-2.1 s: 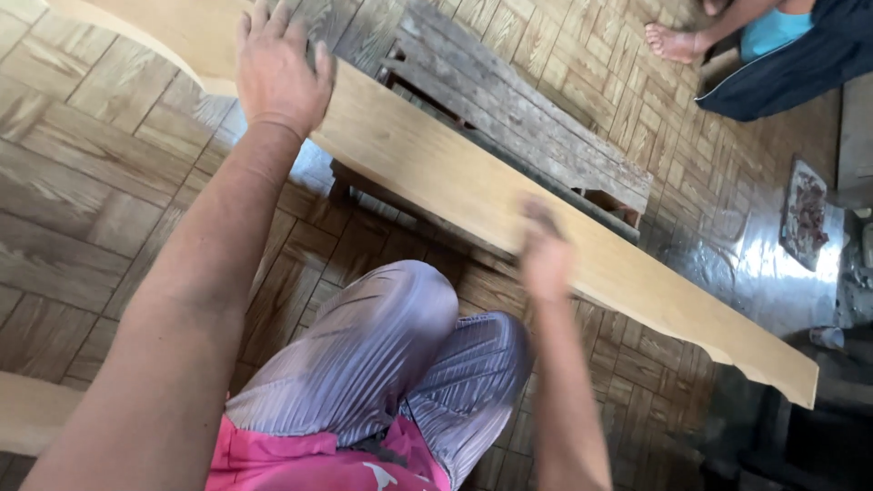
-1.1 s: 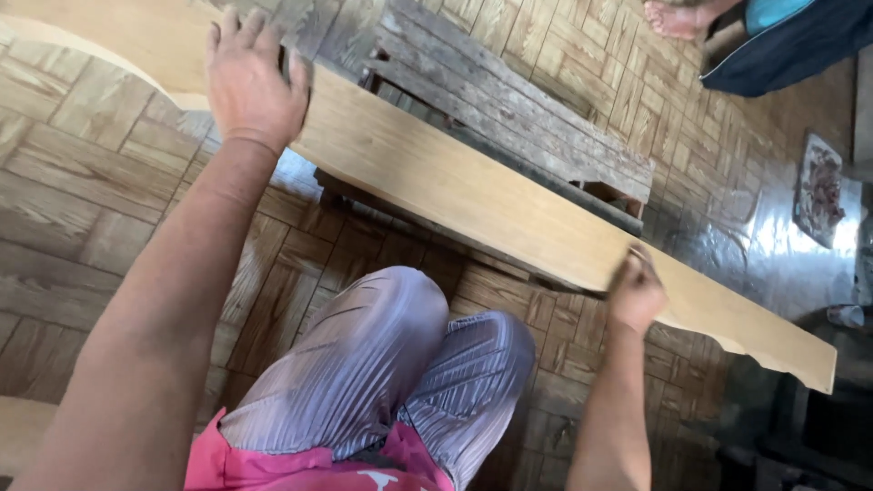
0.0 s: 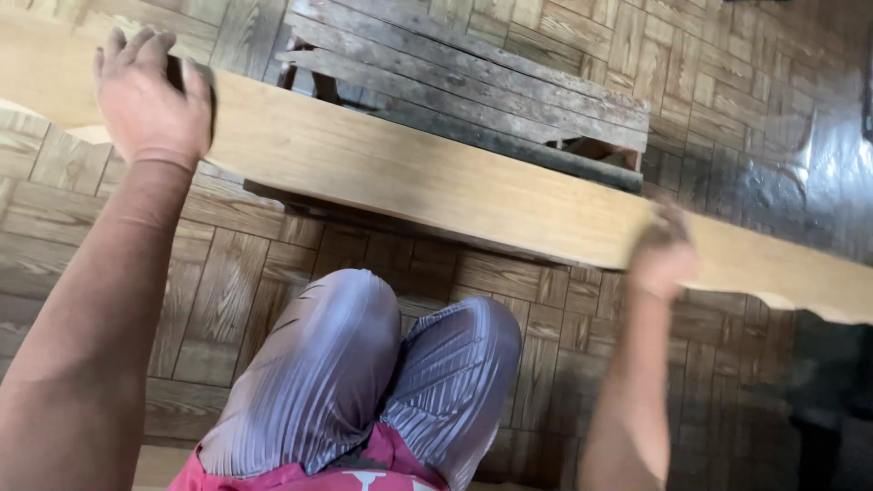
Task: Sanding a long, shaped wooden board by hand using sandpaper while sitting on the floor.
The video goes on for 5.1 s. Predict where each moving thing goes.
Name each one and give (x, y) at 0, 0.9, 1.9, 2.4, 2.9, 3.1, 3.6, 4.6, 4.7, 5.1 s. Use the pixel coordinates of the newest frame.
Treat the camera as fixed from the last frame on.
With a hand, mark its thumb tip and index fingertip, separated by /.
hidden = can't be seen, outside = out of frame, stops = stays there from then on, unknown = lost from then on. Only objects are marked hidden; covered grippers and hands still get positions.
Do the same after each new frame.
folded reddish-brown sandpaper: (664, 218) (553, 183) (562, 173) (421, 149) (416, 204) (350, 160) (383, 157) (376, 122) (236, 86) (278, 123)
right hand: (656, 231)/(666, 211) (547, 207)/(562, 185) (563, 186)/(565, 170) (414, 141)/(415, 145) (417, 186)/(420, 196) (438, 187)/(450, 165) (530, 187)/(552, 169) (533, 193)/(562, 172) stops

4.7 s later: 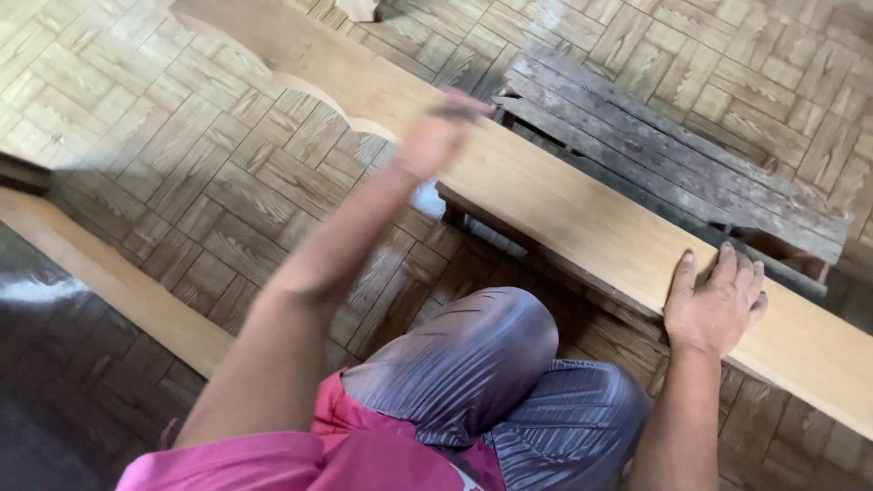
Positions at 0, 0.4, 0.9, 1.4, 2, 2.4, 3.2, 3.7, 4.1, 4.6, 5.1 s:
folded reddish-brown sandpaper: (464, 106) (477, 141) (357, 82) (410, 119) (488, 160) (448, 116) (491, 156) (344, 66) (539, 174) (437, 108) (439, 102)
left hand: (459, 137)/(491, 122) (470, 168)/(478, 163) (375, 96)/(380, 92) (398, 153)/(424, 139) (484, 182)/(508, 167) (448, 146)/(470, 133) (487, 180)/(503, 162) (372, 89)/(378, 76) (534, 203)/(552, 192) (438, 143)/(458, 132) (431, 126)/(457, 105)

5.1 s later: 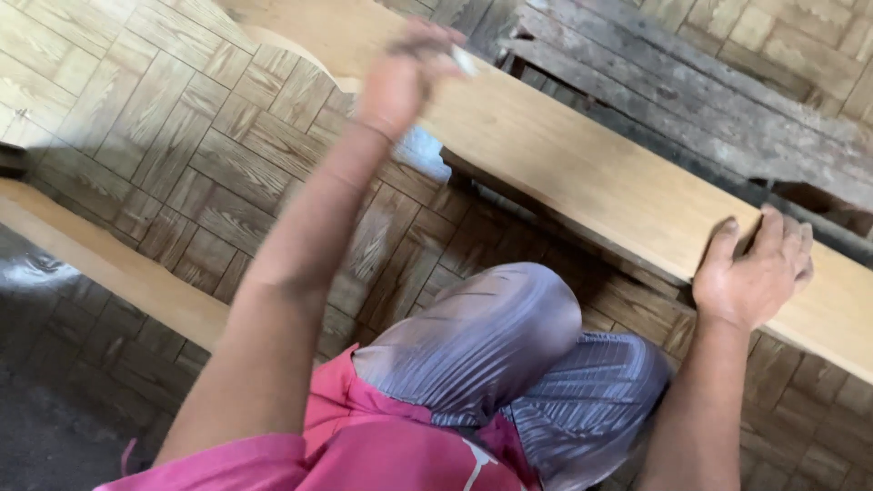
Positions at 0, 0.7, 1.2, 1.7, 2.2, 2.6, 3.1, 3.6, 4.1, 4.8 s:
folded reddish-brown sandpaper: (442, 48) (405, 48) (386, 31) (514, 111) (366, 20) (537, 122) (491, 100) (369, 43) (407, 79) (378, 38)
left hand: (433, 78)/(463, 51) (411, 67)/(408, 37) (396, 48)/(390, 17) (510, 124)/(531, 110) (366, 52)/(391, 31) (526, 141)/(550, 120) (468, 129)/(508, 104) (374, 56)/(377, 37) (381, 105)/(425, 81) (370, 60)/(386, 59)

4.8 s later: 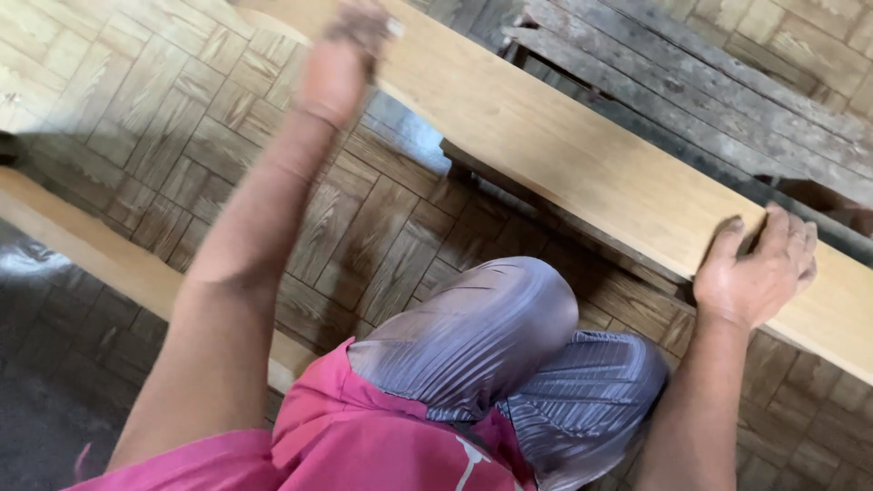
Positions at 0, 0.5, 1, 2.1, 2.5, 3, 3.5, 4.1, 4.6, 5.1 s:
folded reddish-brown sandpaper: (377, 23) (570, 120) hidden (536, 141) (410, 74) (339, 100) (352, 51) (451, 71) outside (392, 8)
left hand: (369, 46)/(386, 45) (582, 157)/(600, 142) (485, 107)/(491, 92) (528, 163)/(548, 138) (402, 94)/(424, 71) (349, 103)/(348, 89) (364, 57)/(368, 21) (476, 91)/(480, 69) (310, 1)/outside (384, 32)/(401, 23)
right hand: (739, 225)/(770, 211) (737, 225)/(769, 209) (732, 223)/(765, 209) (739, 224)/(773, 212) (740, 233)/(773, 219) (743, 232)/(780, 219) (746, 225)/(780, 212) (648, 157)/(685, 137) (658, 158)/(676, 150) (656, 154)/(671, 149)

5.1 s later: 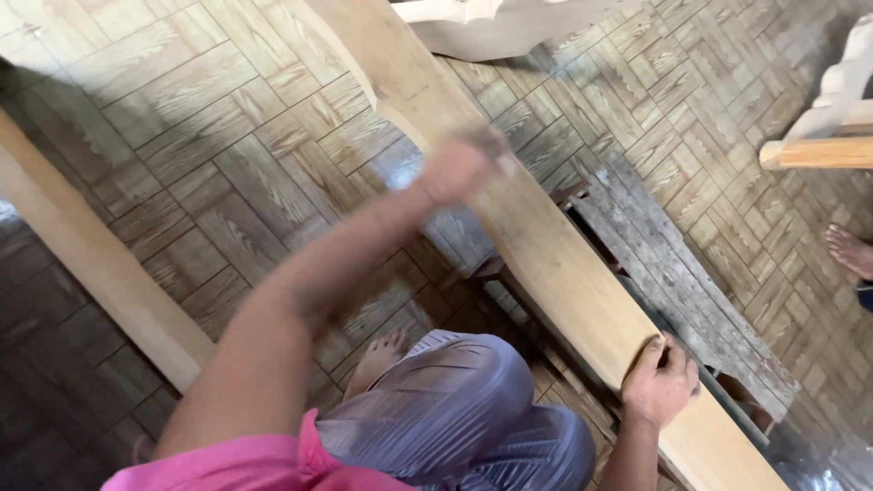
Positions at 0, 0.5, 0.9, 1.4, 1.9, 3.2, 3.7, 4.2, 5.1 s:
folded reddish-brown sandpaper: (495, 153) (557, 239) (437, 80) (560, 245) (419, 80) (447, 99) (561, 260) (455, 95) (513, 164)
left hand: (483, 167)/(496, 164) (553, 254)/(560, 247) (440, 89)/(447, 94) (561, 273)/(569, 261) (434, 99)/(436, 95) (455, 112)/(452, 108) (556, 292)/(575, 276) (463, 114)/(462, 110) (500, 188)/(527, 176)

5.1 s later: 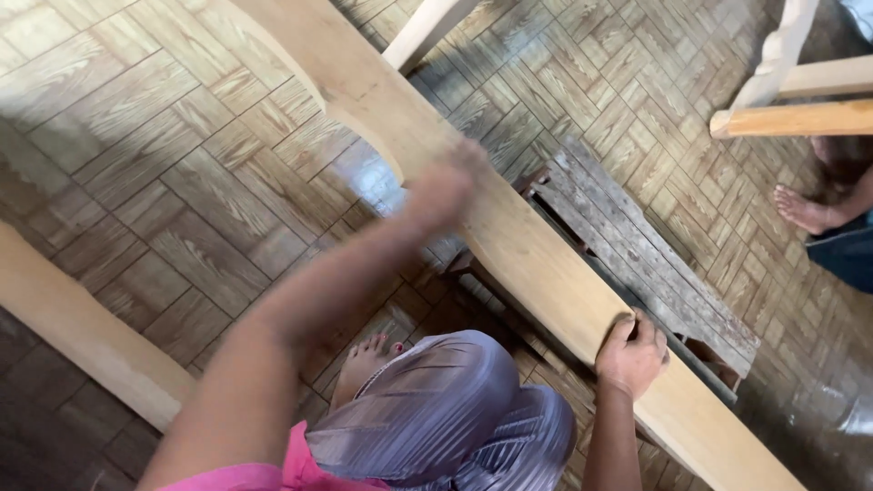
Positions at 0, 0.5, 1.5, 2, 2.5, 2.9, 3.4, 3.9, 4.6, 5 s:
folded reddish-brown sandpaper: (467, 157) (352, 51) (398, 116) (411, 91) (438, 134) (409, 117) (506, 217) (338, 65) (344, 46) (503, 218)
left hand: (456, 182)/(481, 167) (361, 66)/(357, 65) (385, 131)/(404, 115) (430, 80)/(444, 86) (430, 150)/(448, 139) (412, 133)/(421, 132) (501, 245)/(522, 221) (348, 83)/(358, 79) (353, 66)/(354, 65) (495, 219)/(512, 212)

